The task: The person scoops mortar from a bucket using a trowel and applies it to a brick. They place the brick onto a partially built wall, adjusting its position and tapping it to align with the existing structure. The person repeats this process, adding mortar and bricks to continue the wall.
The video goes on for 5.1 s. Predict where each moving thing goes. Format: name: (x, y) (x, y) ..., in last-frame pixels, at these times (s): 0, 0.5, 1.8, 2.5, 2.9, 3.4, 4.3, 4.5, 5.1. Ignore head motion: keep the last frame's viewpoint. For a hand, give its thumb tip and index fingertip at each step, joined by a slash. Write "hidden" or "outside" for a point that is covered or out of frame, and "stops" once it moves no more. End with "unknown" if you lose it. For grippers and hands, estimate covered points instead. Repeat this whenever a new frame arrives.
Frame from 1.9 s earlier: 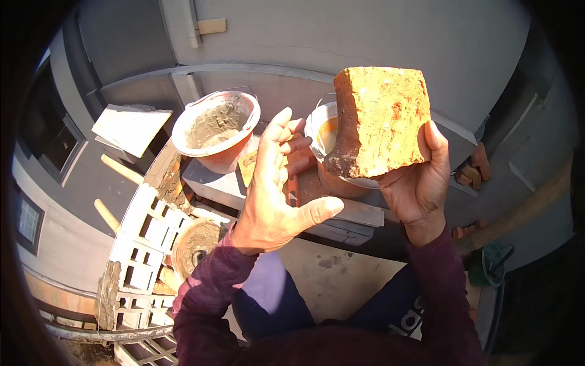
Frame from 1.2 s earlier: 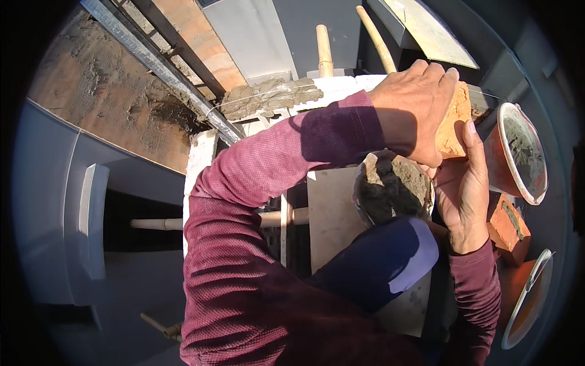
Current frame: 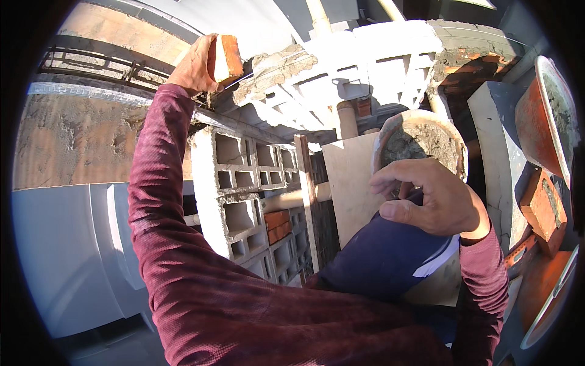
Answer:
orange half brick: (228, 59) (224, 67) (224, 76) (226, 74) (225, 73) (221, 78) (226, 78) (218, 83) (219, 83)
steel trowel with wooden handle: hidden hidden hidden hidden hidden hidden (445, 183) (438, 181) (470, 169)
left hand: (218, 92)/(219, 42) (214, 96)/(215, 49) (210, 97)/(216, 48) (219, 95)/(221, 57) (221, 91)/(219, 60) (210, 102)/(215, 66) (209, 86)/(214, 76) (201, 113)/(202, 91) (314, 166)/(313, 151)
right hand: (383, 215)/(381, 184) (379, 223)/(379, 194) (367, 233)/(367, 198) (374, 232)/(376, 201) (376, 232)/(377, 200) (379, 237)/(378, 204) (468, 212)/(476, 207) (459, 214)/(467, 210) (471, 247)/(485, 229)

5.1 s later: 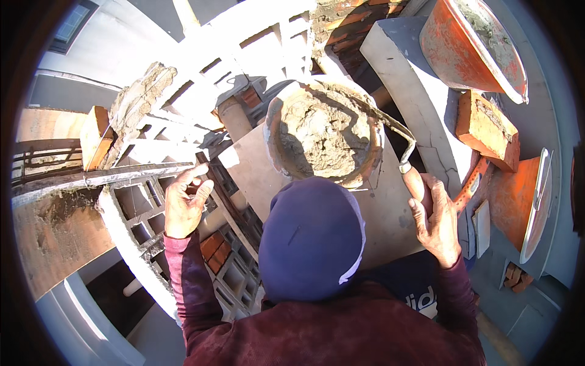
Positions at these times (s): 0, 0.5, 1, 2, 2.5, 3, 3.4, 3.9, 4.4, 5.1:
steel trowel with wooden handle: (382, 119) (351, 117) (357, 89) (53, 139) (64, 139) (68, 141) (61, 136) (60, 151) (61, 147) (64, 148)
left hand: (211, 184)/(205, 167) (216, 173)/(211, 162) (170, 169)/(166, 159) (125, 152)/(111, 164) (122, 135)/(91, 153) (123, 133)/(94, 153) stops
right hand: (414, 199)/(424, 175) (374, 196)/(385, 158) (370, 181)/(383, 140) (62, 123)/(72, 102) (89, 118)/(85, 113) (93, 124)/(95, 115) (96, 121)/(93, 114) (85, 137)/(82, 129) (86, 131)/(83, 125) (93, 136)/(90, 129)

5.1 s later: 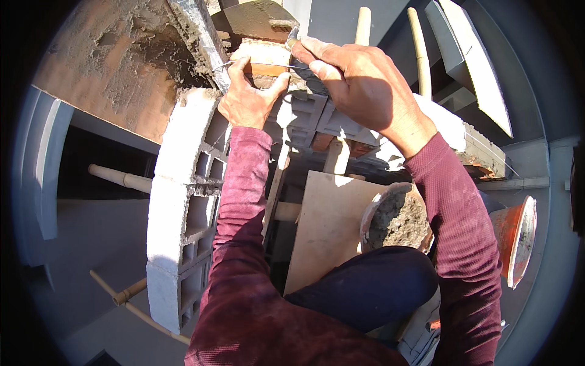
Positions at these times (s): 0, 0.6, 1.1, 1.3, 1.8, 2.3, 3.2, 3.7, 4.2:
steel trowel with wooden handle: (271, 22) (271, 26) (260, 17) (259, 20) (268, 5) (273, 24) (273, 20) (278, 21) (268, 22)
right hand: (318, 65)/(310, 51) (315, 64)/(308, 53) (312, 62)/(307, 52) (310, 58)/(306, 46) (325, 45)/(311, 29) (321, 55)/(315, 42) (317, 54)/(308, 39) (329, 58)/(320, 43) (313, 55)/(307, 44)

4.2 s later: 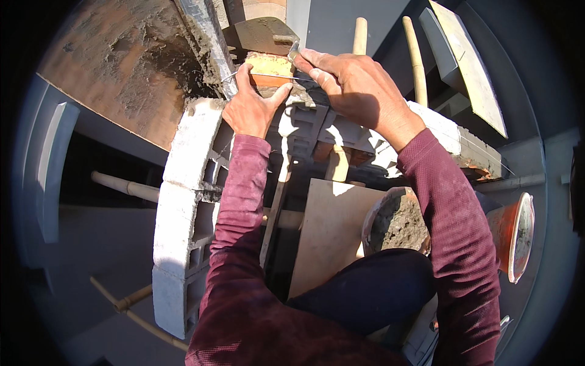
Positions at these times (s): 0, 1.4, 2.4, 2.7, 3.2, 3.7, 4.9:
orange half brick: (270, 70) (279, 64) stops
steel trowel with wooden handle: (273, 38) (311, 104) (307, 98) (358, 109) (355, 119) (456, 218) (435, 250)
left hand: (289, 87)/(247, 66) (266, 48)/(261, 50) (270, 37)/(259, 45) (269, 45)/(258, 41) (185, 34)/(228, 29) (346, 191)/(344, 183) (310, 215)/(306, 198)
right hand: (315, 68)/(309, 58) (336, 151)/(339, 143) (334, 143)/(338, 130) (384, 166)/(386, 146) (382, 169)/(383, 149) (466, 267)/(473, 252) (433, 278)/(438, 275)

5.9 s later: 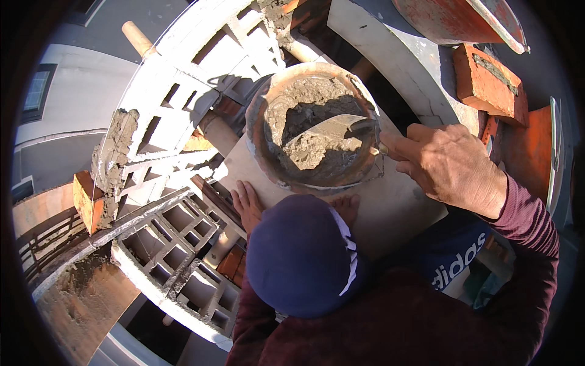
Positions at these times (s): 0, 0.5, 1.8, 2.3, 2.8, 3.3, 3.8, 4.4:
steel trowel with wooden handle: (346, 128) (350, 125) (364, 147) (347, 151) (255, 51) (124, 33) (216, 95) (324, 73)
right hand: (410, 166)/(398, 146) (412, 159)/(395, 133) (394, 174)/(392, 168) (388, 173)/(377, 166) (371, 54)/(340, 48) (207, 28)/(174, 19) (270, 104)/(267, 107) (409, 124)/(396, 94)

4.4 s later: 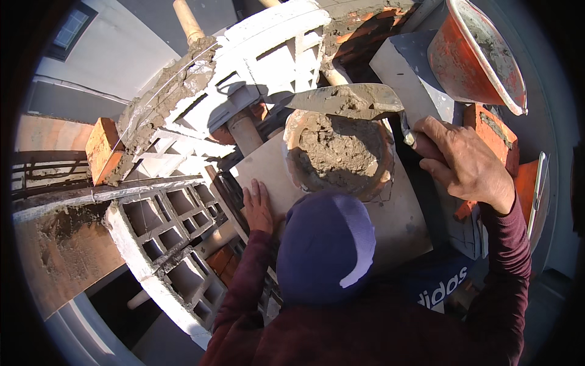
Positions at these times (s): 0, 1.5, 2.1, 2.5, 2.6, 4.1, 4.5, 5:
steel trowel with wooden handle: (370, 103) (373, 166) (359, 180) (360, 140) (326, 66) (273, 88) (233, 114) (242, 100)
right hand: (426, 158)/(421, 133) (407, 199)/(414, 194) (393, 188)/(402, 200) (436, 163)/(418, 163) (427, 85)/(404, 94) (315, 115)/(310, 122) (272, 134)/(275, 137) (287, 132)/(294, 123)

